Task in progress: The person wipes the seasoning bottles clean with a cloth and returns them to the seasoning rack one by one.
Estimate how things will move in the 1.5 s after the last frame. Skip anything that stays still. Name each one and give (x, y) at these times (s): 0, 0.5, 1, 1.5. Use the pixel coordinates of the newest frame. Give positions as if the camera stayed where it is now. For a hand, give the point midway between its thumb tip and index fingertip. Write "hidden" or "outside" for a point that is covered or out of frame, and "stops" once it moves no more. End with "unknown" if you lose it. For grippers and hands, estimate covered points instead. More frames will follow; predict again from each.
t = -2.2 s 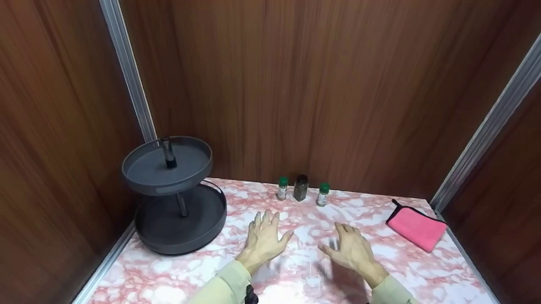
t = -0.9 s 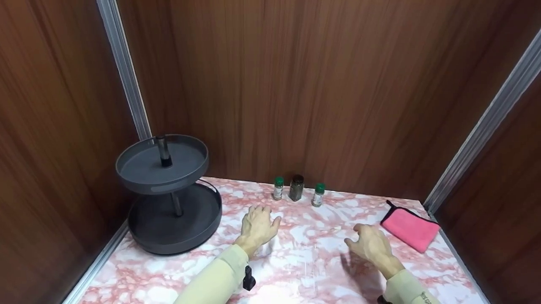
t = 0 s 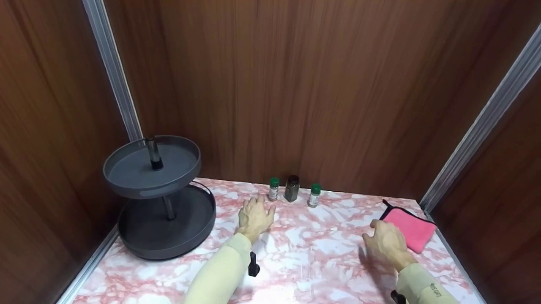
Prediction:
left hand: (273, 199) (276, 196) (275, 192) (277, 186)
right hand: (371, 228) (378, 227) (386, 225) (386, 227)

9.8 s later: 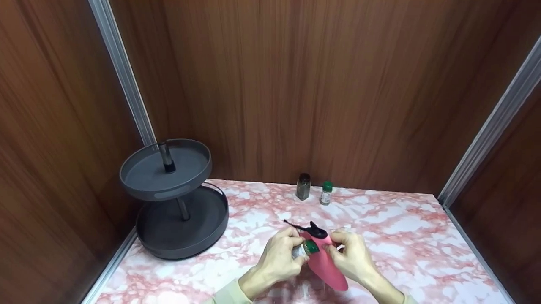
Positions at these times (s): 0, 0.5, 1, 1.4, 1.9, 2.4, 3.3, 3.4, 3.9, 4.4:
small green-capped seasoning bottle: (304, 248) (301, 245) (309, 244) (302, 237) (301, 237) (300, 232) (302, 235) (302, 235) (300, 231) (299, 231)
pink cloth with black trim: (324, 262) (323, 263) (322, 262) (323, 248) (317, 252) (314, 259) (317, 253) (317, 252) (313, 261) (311, 262)
left hand: (311, 251) (309, 248) (317, 243) (310, 235) (310, 234) (309, 228) (310, 234) (311, 234) (309, 229) (307, 228)
right hand: (327, 245) (325, 244) (328, 234) (334, 228) (323, 228) (317, 238) (319, 229) (320, 227) (317, 237) (316, 238)

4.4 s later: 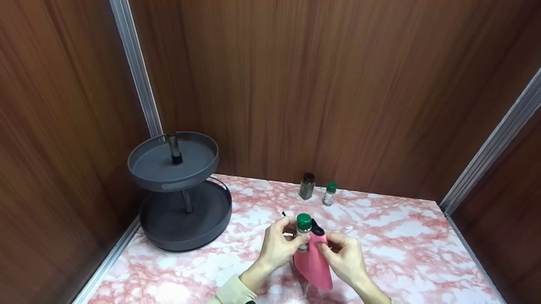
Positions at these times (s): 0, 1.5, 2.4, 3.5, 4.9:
small green-capped seasoning bottle: (303, 230) (302, 228) (284, 239) (277, 250) (275, 247)
pink cloth with black trim: (314, 261) (319, 258) (325, 252) stops
left hand: (312, 227) (309, 225) (292, 237) (285, 247) (283, 246)
right hand: (320, 237) (331, 239) (338, 234) stops

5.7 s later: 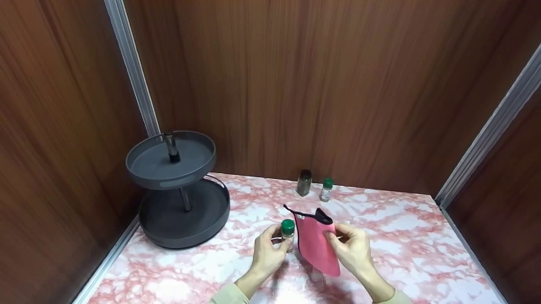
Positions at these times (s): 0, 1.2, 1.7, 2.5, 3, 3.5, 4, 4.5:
small green-capped seasoning bottle: (287, 233) (300, 224) (300, 223) (301, 231) (298, 222) (299, 229) (298, 229) (297, 224)
pink cloth with black trim: (316, 243) (310, 257) (310, 257) (314, 250) (309, 259) (313, 252) (314, 248) (309, 261)
left hand: (295, 231) (307, 221) (307, 221) (309, 228) (305, 219) (308, 225) (308, 227) (305, 221)
right hand: (329, 227) (316, 236) (316, 234) (317, 228) (316, 239) (317, 227) (316, 227) (314, 239)

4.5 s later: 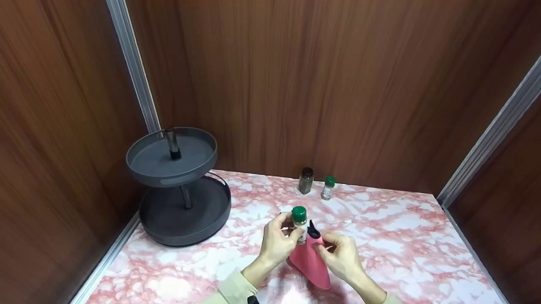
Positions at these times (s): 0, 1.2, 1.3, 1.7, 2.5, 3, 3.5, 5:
small green-capped seasoning bottle: (299, 223) (282, 235) (279, 236) (273, 240) (274, 241) (276, 242) (274, 240) (298, 227)
pink cloth with black trim: (311, 260) (318, 243) (318, 243) (319, 243) (319, 244) (319, 245) (319, 247) (309, 256)
left hand: (307, 220) (288, 234) (286, 235) (280, 238) (279, 241) (282, 240) (281, 239) (305, 224)
right hand: (317, 238) (331, 227) (331, 226) (332, 226) (332, 228) (331, 229) (330, 230) (314, 234)

